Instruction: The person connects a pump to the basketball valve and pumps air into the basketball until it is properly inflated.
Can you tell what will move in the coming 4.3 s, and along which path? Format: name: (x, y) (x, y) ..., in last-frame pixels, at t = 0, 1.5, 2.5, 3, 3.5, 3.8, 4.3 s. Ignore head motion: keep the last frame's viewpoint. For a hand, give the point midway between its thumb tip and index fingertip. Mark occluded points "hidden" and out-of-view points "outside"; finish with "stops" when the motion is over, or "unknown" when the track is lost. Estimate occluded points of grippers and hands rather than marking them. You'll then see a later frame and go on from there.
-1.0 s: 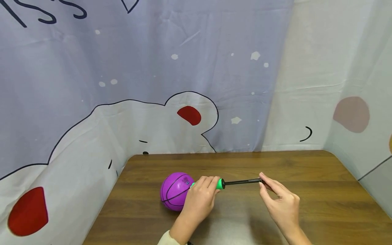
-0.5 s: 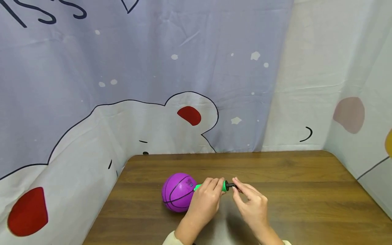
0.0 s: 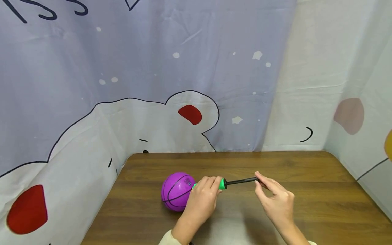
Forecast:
right hand: (254, 177) (256, 178) (234, 182) (257, 177) (233, 183) (234, 184) (256, 178)

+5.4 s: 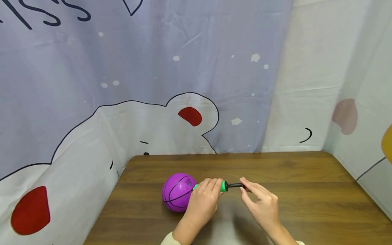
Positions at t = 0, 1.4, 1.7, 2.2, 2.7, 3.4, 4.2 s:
right hand: (239, 183) (234, 186) (247, 182) (256, 179) (234, 185) (257, 179) (232, 185)

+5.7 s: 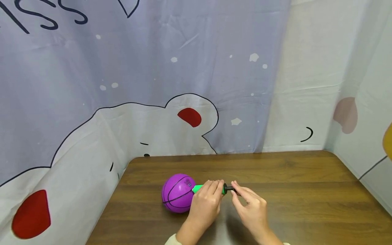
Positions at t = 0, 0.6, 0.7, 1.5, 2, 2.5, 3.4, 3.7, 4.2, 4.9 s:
left hand: (220, 185) (216, 184) (216, 184) (218, 183) (216, 183) (213, 182) (218, 186) (214, 184) (213, 184) (219, 187)
right hand: (231, 186) (249, 182) (253, 181) (229, 185) (244, 182) (252, 181) (236, 185) (250, 182) (251, 182) (230, 188)

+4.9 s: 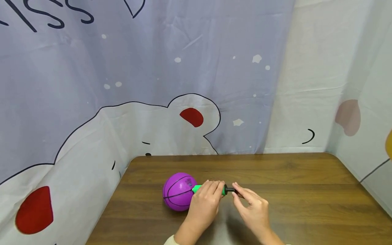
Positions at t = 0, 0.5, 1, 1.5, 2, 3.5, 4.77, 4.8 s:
left hand: (221, 186) (218, 184) (216, 183) (222, 186) (220, 186) (224, 189) (196, 192) (196, 192)
right hand: (232, 187) (247, 182) (254, 180) (232, 187) (251, 183) (234, 188) (238, 187) (238, 187)

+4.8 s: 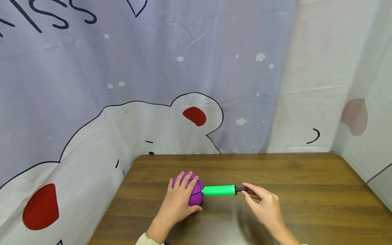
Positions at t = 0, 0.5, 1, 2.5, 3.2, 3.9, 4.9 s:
green hand pump with black plunger: (226, 191) (226, 191) (226, 195) (231, 189) (262, 182) (277, 184) (290, 191)
right hand: (240, 187) (234, 186) (221, 194) (222, 187) (256, 179) (267, 179) (284, 186)

